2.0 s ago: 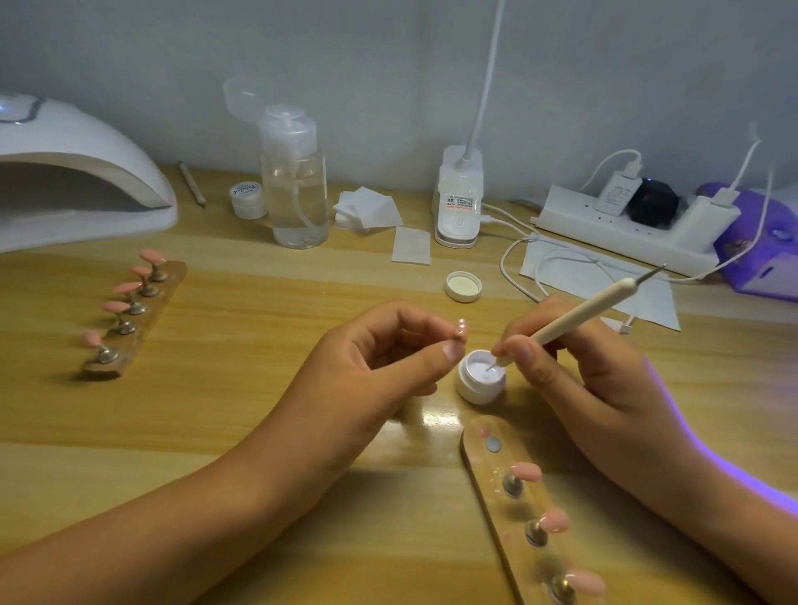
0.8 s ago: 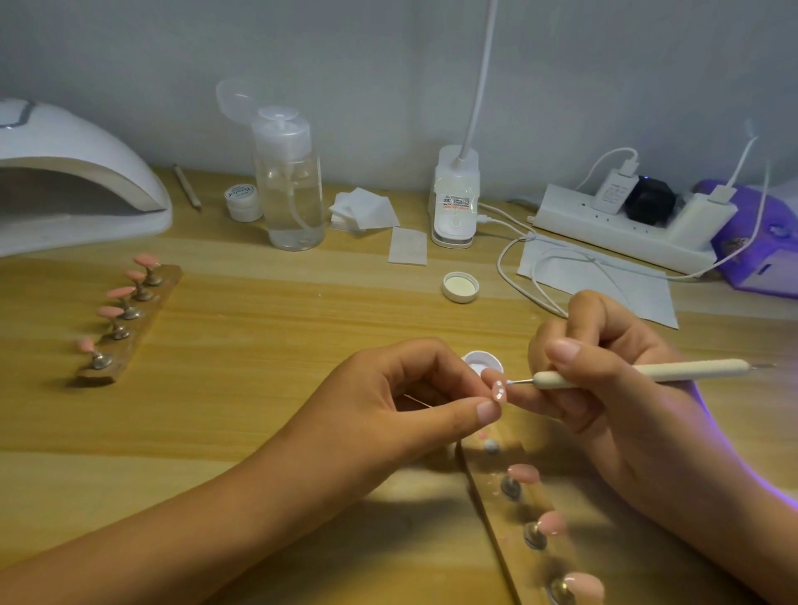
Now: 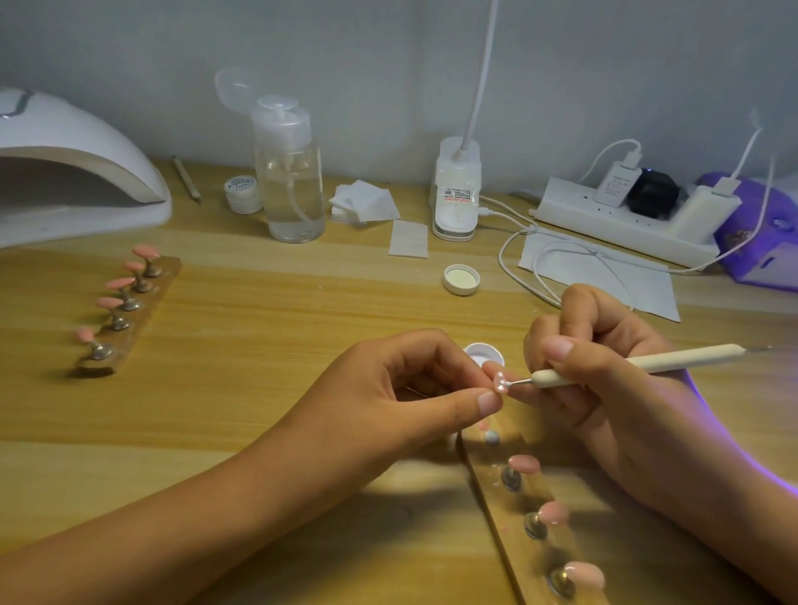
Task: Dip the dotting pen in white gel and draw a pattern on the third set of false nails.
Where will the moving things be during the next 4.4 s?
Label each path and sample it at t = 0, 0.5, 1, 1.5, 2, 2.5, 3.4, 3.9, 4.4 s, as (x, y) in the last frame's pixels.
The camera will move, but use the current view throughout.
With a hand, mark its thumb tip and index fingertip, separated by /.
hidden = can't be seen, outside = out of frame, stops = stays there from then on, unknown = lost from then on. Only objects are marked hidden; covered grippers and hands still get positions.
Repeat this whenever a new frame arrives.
cream dotting pen: (638, 365) (634, 367) (633, 366) (635, 369) (671, 335) (661, 333) (578, 296) (564, 302) (666, 350)
small pink false nail on metal stand: (500, 383) (500, 383) (500, 385) (501, 388) (496, 400) (507, 423) stops
pink false nail on metal stand: (520, 468) (520, 468) (520, 468) (520, 468) (520, 468) (520, 468) (535, 456) (463, 331) (487, 369)
left hand: (500, 410)/(498, 406) (500, 409)/(499, 405) (502, 414)/(499, 408) (500, 414)/(497, 409) (502, 425)/(491, 411) (506, 440)/(502, 432) (527, 471)/(552, 466) (475, 365)/(468, 357) (483, 390)/(502, 385)
right hand: (548, 350)/(587, 369) (545, 350)/(586, 368) (543, 351)/(580, 367) (547, 356)/(586, 376) (584, 299)/(618, 325) (589, 286)/(562, 292) (502, 329)/(498, 338) (500, 338)/(489, 345) (573, 324)/(600, 335)

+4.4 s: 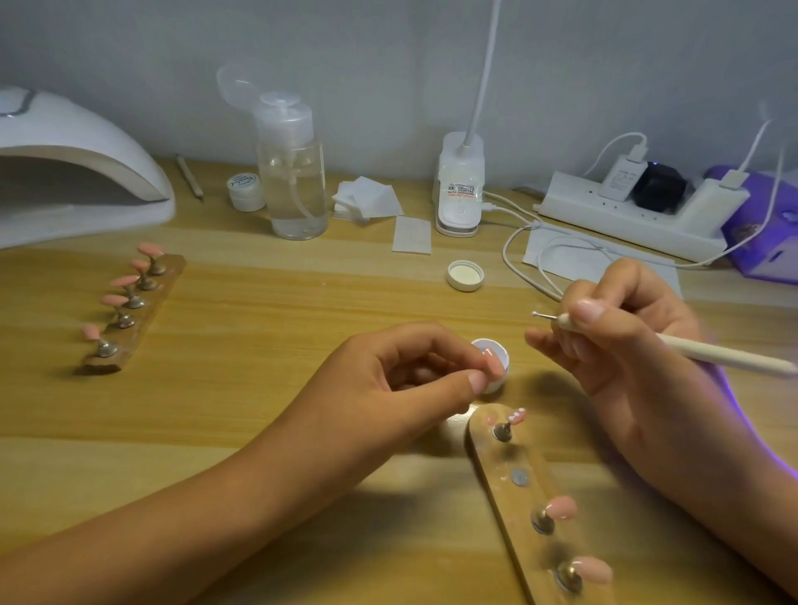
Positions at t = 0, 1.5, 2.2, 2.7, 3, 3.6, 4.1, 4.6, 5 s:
cream dotting pen: (673, 344) (647, 360) (644, 359) (643, 357) (643, 359) (643, 358) (619, 290) (556, 301) (642, 289)
pink false nail on metal stand: (491, 364) (501, 381) (500, 381) (500, 380) (500, 381) (501, 380) (460, 321) (466, 323) (473, 334)
left hand: (488, 385)/(507, 380) (495, 399)/(506, 394) (496, 397)/(509, 393) (496, 397)/(507, 392) (495, 395)/(507, 393) (494, 397)/(510, 390) (458, 342)/(480, 326) (461, 342)/(486, 325) (478, 351)/(493, 340)
right hand: (579, 319)/(607, 330) (542, 344)/(578, 355) (541, 345)/(579, 359) (542, 342)/(576, 355) (541, 343)/(575, 356) (544, 345)/(578, 358) (545, 301)/(528, 288) (505, 335)/(496, 339) (573, 294)/(574, 292)

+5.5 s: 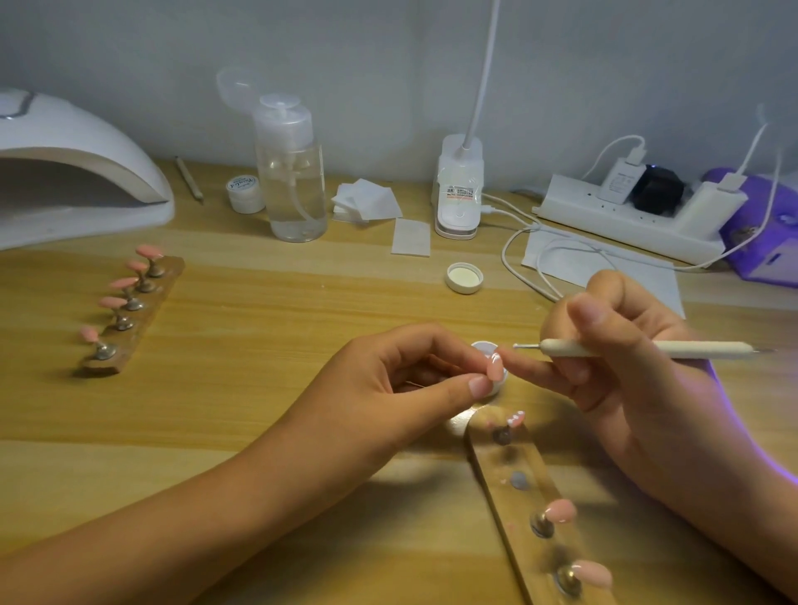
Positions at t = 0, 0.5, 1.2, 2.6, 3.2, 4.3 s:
cream dotting pen: (651, 349) (641, 358) (639, 357) (636, 360) (604, 279) (671, 343)
pink false nail on metal stand: (494, 367) (497, 372) (496, 372) (496, 373) (466, 329) (487, 357)
left hand: (500, 391)/(505, 381) (503, 392)/(505, 385) (499, 394)/(507, 385) (495, 396)/(507, 385) (465, 351)/(481, 342) (492, 385)/(499, 373)
right hand: (567, 319)/(601, 347) (555, 334)/(592, 356) (544, 337)/(591, 354) (537, 354)/(591, 360) (545, 309)/(523, 302) (579, 319)/(611, 338)

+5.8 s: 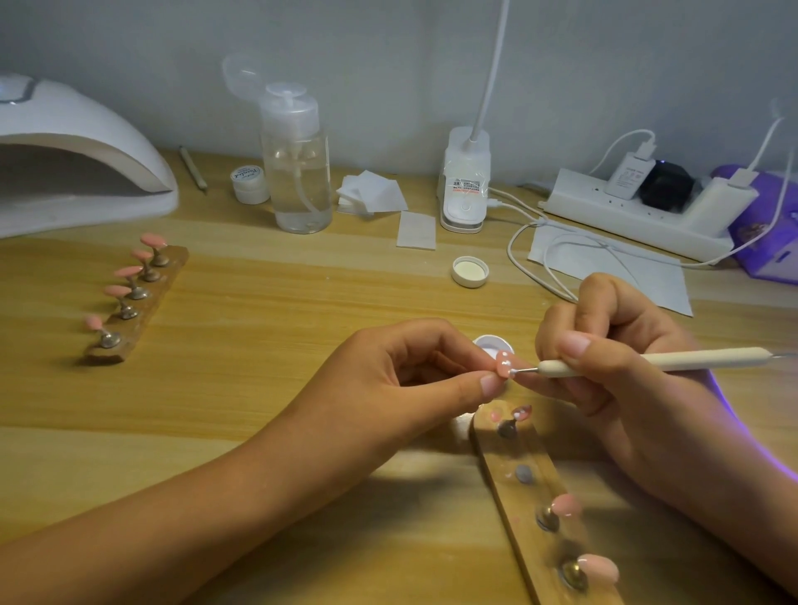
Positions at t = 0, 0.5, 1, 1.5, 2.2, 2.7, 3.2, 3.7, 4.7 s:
cream dotting pen: (656, 362) (654, 360) (654, 360) (653, 360) (694, 319) (698, 324) (621, 277) (589, 295) (696, 330)
pink false nail on metal stand: (504, 367) (504, 366) (504, 366) (504, 367) (551, 437) (545, 457) (554, 455) stops
pink false nail on metal stand: (561, 509) (561, 509) (561, 509) (561, 509) (561, 509) (561, 509) (574, 508) (579, 461) (506, 361)
left hand: (503, 390)/(512, 383) (506, 393)/(515, 382) (503, 392)/(514, 383) (505, 391)/(509, 388) (553, 447)/(544, 438) (555, 481)/(536, 460) (596, 528)/(571, 541) (582, 471)/(610, 469) (507, 384)/(524, 378)
right hand: (563, 344)/(604, 359) (563, 344)/(600, 358) (563, 344)/(600, 358) (562, 344)/(598, 357) (608, 283)/(644, 307) (624, 257)/(610, 297) (547, 301)/(525, 294) (529, 323)/(519, 321) (598, 301)/(628, 320)

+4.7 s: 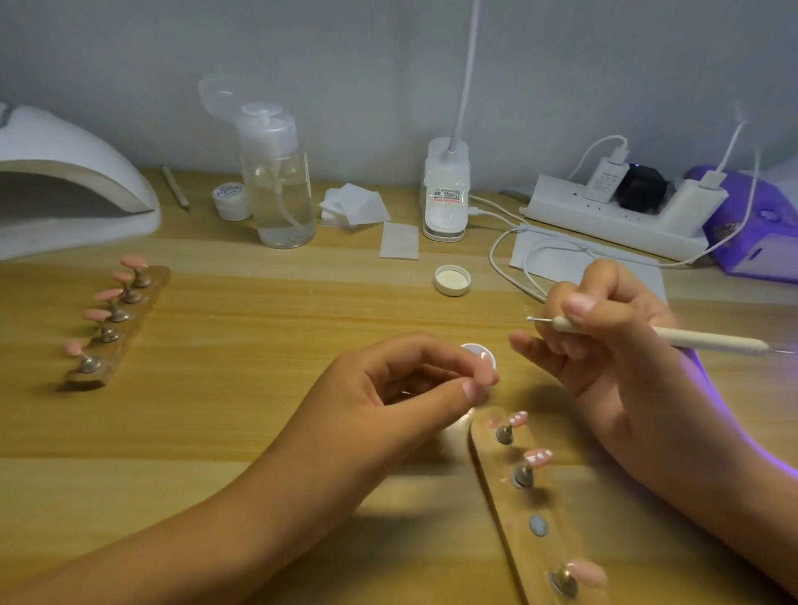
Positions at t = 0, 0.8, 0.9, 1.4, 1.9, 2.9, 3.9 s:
cream dotting pen: (661, 336) (641, 351) (640, 352) (651, 340) (562, 311) (644, 348) (632, 353)
pink false nail on metal stand: (483, 372) (504, 393) (504, 394) (499, 389) (453, 332) (500, 393) (502, 396)
left hand: (484, 394)/(499, 388) (498, 417)/(508, 409) (498, 417)/(507, 410) (500, 417)/(509, 410) (448, 356)/(466, 344) (494, 415)/(504, 407) (495, 417)/(504, 409)
right hand: (569, 309)/(598, 327) (540, 338)/(583, 357) (540, 341)/(581, 356) (554, 300)/(565, 331) (497, 331)/(485, 342) (539, 334)/(580, 355) (524, 345)/(567, 361)

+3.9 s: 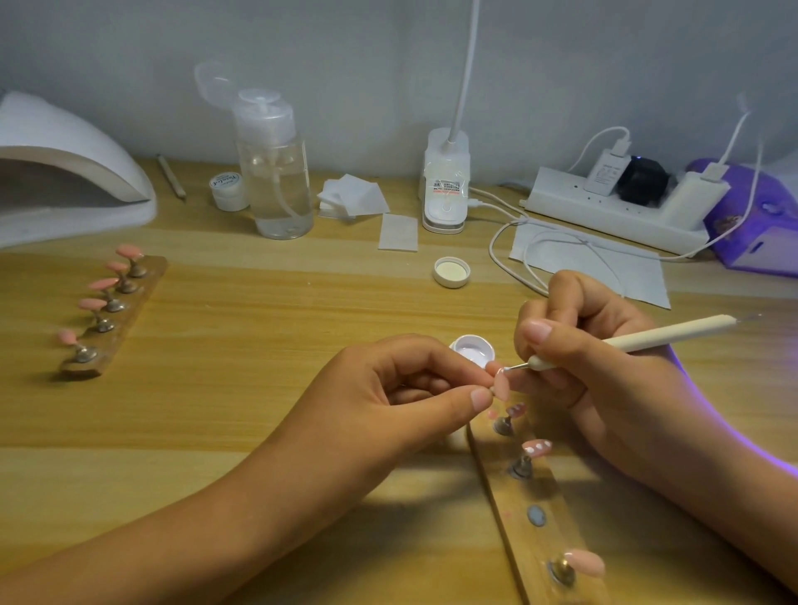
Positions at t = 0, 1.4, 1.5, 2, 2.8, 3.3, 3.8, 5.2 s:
cream dotting pen: (633, 342) (633, 297) (608, 284) (552, 301) (624, 278) (636, 334) (632, 339) (631, 342)
pink false nail on metal stand: (501, 385) (471, 335) (460, 323) (454, 319) (473, 341) (492, 366) stops
left hand: (493, 406)/(503, 399) (462, 357)/(482, 347) (464, 344)/(471, 331) (449, 341)/(465, 330) (478, 369)/(485, 361) (492, 392)/(494, 382) stops
right hand: (523, 334)/(567, 350) (555, 290)/(534, 276) (535, 299)/(509, 298) (492, 327)/(477, 337) (557, 289)/(566, 282) (548, 306)/(586, 336) (538, 324)/(580, 342) (541, 323)/(579, 343)

